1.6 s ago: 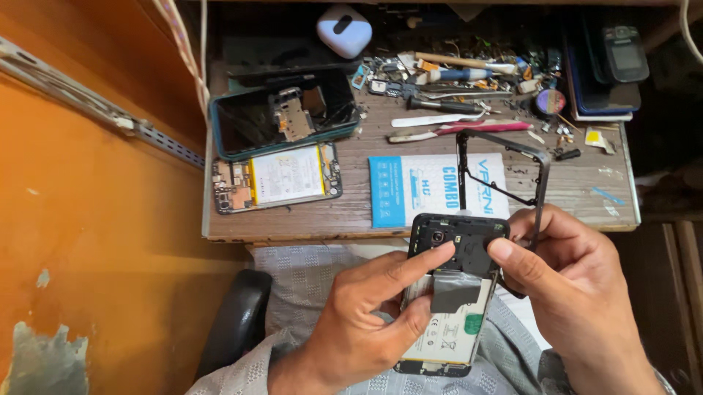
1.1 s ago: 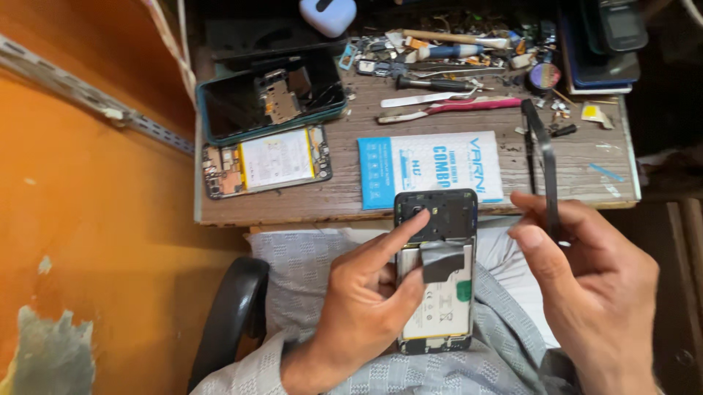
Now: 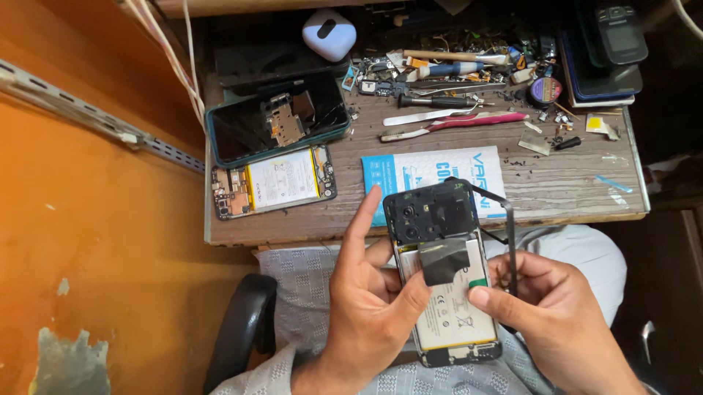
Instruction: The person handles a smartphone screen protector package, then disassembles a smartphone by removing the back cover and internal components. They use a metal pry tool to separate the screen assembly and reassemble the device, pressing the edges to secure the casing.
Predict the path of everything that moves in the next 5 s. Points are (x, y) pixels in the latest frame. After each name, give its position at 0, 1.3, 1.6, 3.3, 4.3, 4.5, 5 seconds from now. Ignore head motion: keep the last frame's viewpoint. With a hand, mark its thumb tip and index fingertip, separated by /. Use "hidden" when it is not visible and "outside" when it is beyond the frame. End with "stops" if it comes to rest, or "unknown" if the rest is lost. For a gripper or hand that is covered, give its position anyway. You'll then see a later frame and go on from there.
opened Vivo smartphone with green battery tab: (444, 274) (421, 183) (427, 187) stops
black hollow phone frame: (500, 236) (643, 187) (630, 208) hidden (482, 173) (469, 164) (440, 168)
black motherboard cover with graphite flap: (432, 217) (375, 180) (382, 180) (418, 198) (361, 249) (350, 232) (351, 242)
left hand: (428, 274)/(372, 193) (389, 189)/(373, 162) (394, 188)/(378, 165) (425, 227)/(431, 169) (391, 167)/(406, 188) (392, 153)/(409, 201) (389, 182)/(395, 209)
right hand: (482, 296)/(479, 279) (652, 250)/(641, 227) (633, 275)/(622, 250) unknown

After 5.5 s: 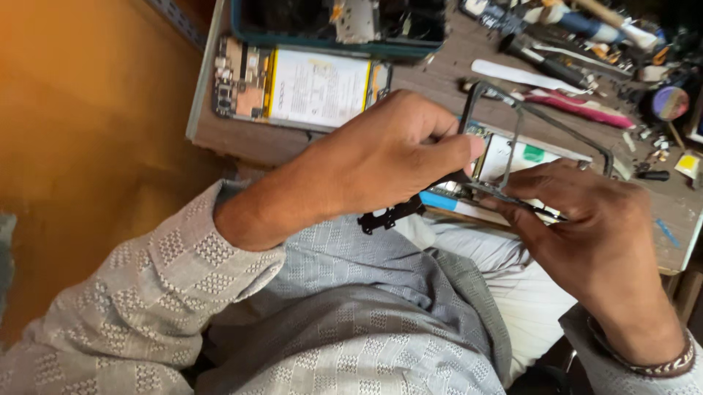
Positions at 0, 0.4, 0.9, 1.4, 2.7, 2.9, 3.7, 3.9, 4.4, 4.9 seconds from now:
black hollow phone frame: (533, 154) (514, 142) (499, 143) (500, 145) (492, 137) (486, 134) (473, 142) (473, 143) (479, 150) (497, 139)
black motherboard cover with graphite flap: (393, 213) (397, 210) (397, 206) (407, 206) (404, 206) (405, 203) (411, 197) (408, 198) (395, 199) (381, 207)
left hand: (478, 144)/(441, 177) (463, 139)/(412, 170) (451, 140)/(405, 173) (456, 145)/(406, 174) (455, 139)/(405, 170) (453, 138)/(407, 175) (460, 134)/(414, 173) (457, 134)/(411, 174) (442, 141)/(415, 178) (445, 137)/(430, 171)
right hand: (508, 207)/(509, 189) (483, 192)/(494, 184) (473, 185)/(494, 183) (483, 189)/(506, 189) (490, 185)/(493, 173) (488, 187)/(491, 175) (482, 192)/(482, 182) (484, 196)/(493, 191) (489, 203)/(496, 155) (475, 205)/(488, 171)

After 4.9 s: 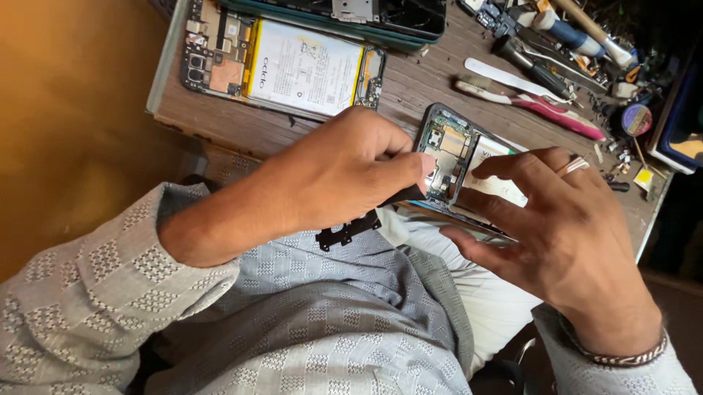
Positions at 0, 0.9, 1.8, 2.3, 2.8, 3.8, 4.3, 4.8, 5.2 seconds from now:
black hollow phone frame: (483, 173) (481, 170) (499, 182) (449, 158) (418, 143) (518, 193) (532, 197) (553, 203) (541, 198)
black motherboard cover with graphite flap: (351, 228) (348, 227) (363, 219) (342, 173) (327, 141) (382, 183) (426, 168) (495, 184) (488, 182)
right hand: (449, 234)/(467, 201) (457, 249)/(493, 216) (558, 285)/(582, 248) outside outside (491, 250)/(554, 124) (494, 256)/(587, 127) (503, 259)/(622, 127) (499, 257)/(608, 121)

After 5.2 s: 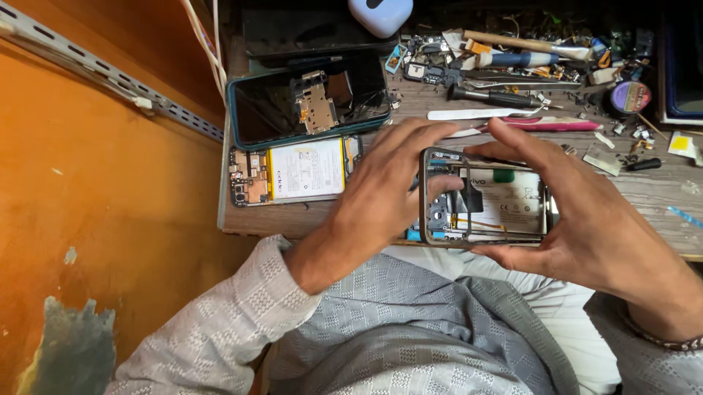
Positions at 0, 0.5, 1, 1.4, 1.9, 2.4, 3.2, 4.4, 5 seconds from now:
black hollow phone frame: (485, 199) (480, 201) (483, 201) (482, 199) (484, 197) (470, 197) (461, 203) (472, 221) (472, 219)
left hand: (465, 188)/(458, 119) (419, 240)/(429, 174) (412, 231)/(423, 185) (420, 232)/(431, 197) (419, 230)/(439, 197) (421, 229)/(429, 195) (414, 248)/(434, 168) (427, 233)/(444, 136) (434, 246)/(440, 145)
right hand: (485, 260)/(496, 120) (483, 262)/(495, 128) (482, 259)/(494, 124) (483, 262)/(495, 122) (488, 262)/(497, 119) (482, 263)/(485, 125) (474, 270)/(474, 131) (482, 279)/(485, 135) (480, 278)/(489, 135)

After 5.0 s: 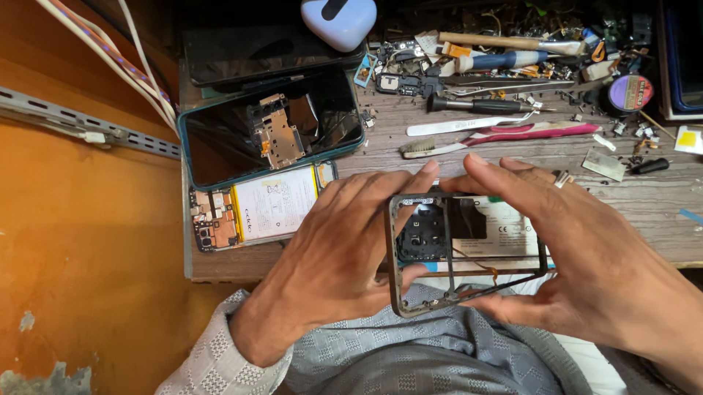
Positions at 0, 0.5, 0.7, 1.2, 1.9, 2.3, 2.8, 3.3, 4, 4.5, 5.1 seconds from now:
black hollow phone frame: (467, 252) (464, 257) (467, 258) (463, 260) (461, 223) (441, 225) (436, 228) (432, 224) (413, 226) stops
black motherboard cover with graphite flap: (423, 234) (422, 236) (426, 235) (426, 233) (427, 219) stops
left hand: (427, 280)/(424, 172) (424, 283)/(423, 167) (431, 281)/(421, 199) (427, 273)/(414, 210) (360, 237)/(352, 188) (365, 256)/(364, 217) (374, 272)/(363, 217) (381, 280)/(369, 238) (379, 281)/(374, 255) (390, 282)/(349, 183) (391, 282)/(348, 185)
right hand: (481, 312)/(478, 158) (483, 313)/(476, 160) (481, 317)/(474, 162) (478, 319)/(471, 167) (474, 279)/(447, 173) (464, 279)/(440, 176) (459, 285)/(432, 174) (454, 279)/(427, 166) (405, 249)/(384, 221) (402, 265)/(396, 222) (399, 262)/(413, 184)

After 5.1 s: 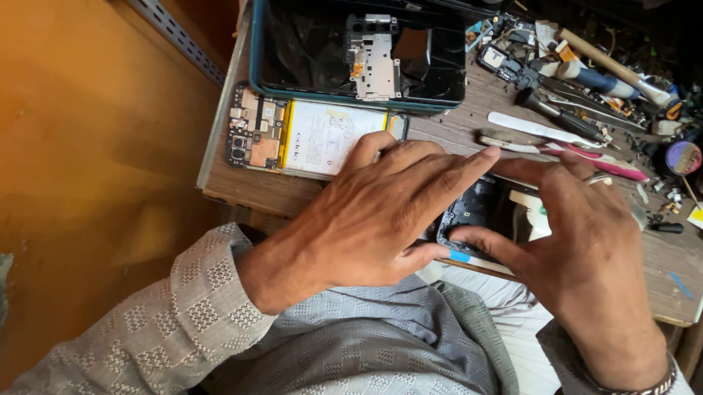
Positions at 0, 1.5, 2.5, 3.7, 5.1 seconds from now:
opened Vivo smartphone with green battery tab: (503, 217) (503, 217) (533, 185) (555, 205) outside
black hollow phone frame: (501, 219) (526, 226) (564, 200) (590, 241) outside
left hand: (447, 260)/(486, 147) (457, 234)/(497, 197) (534, 212)/(551, 175) (471, 302)/(527, 287) outside
right hand: (460, 245)/(512, 174) (513, 271)/(549, 186) (596, 240)/(608, 200) (628, 275)/(658, 261) outside

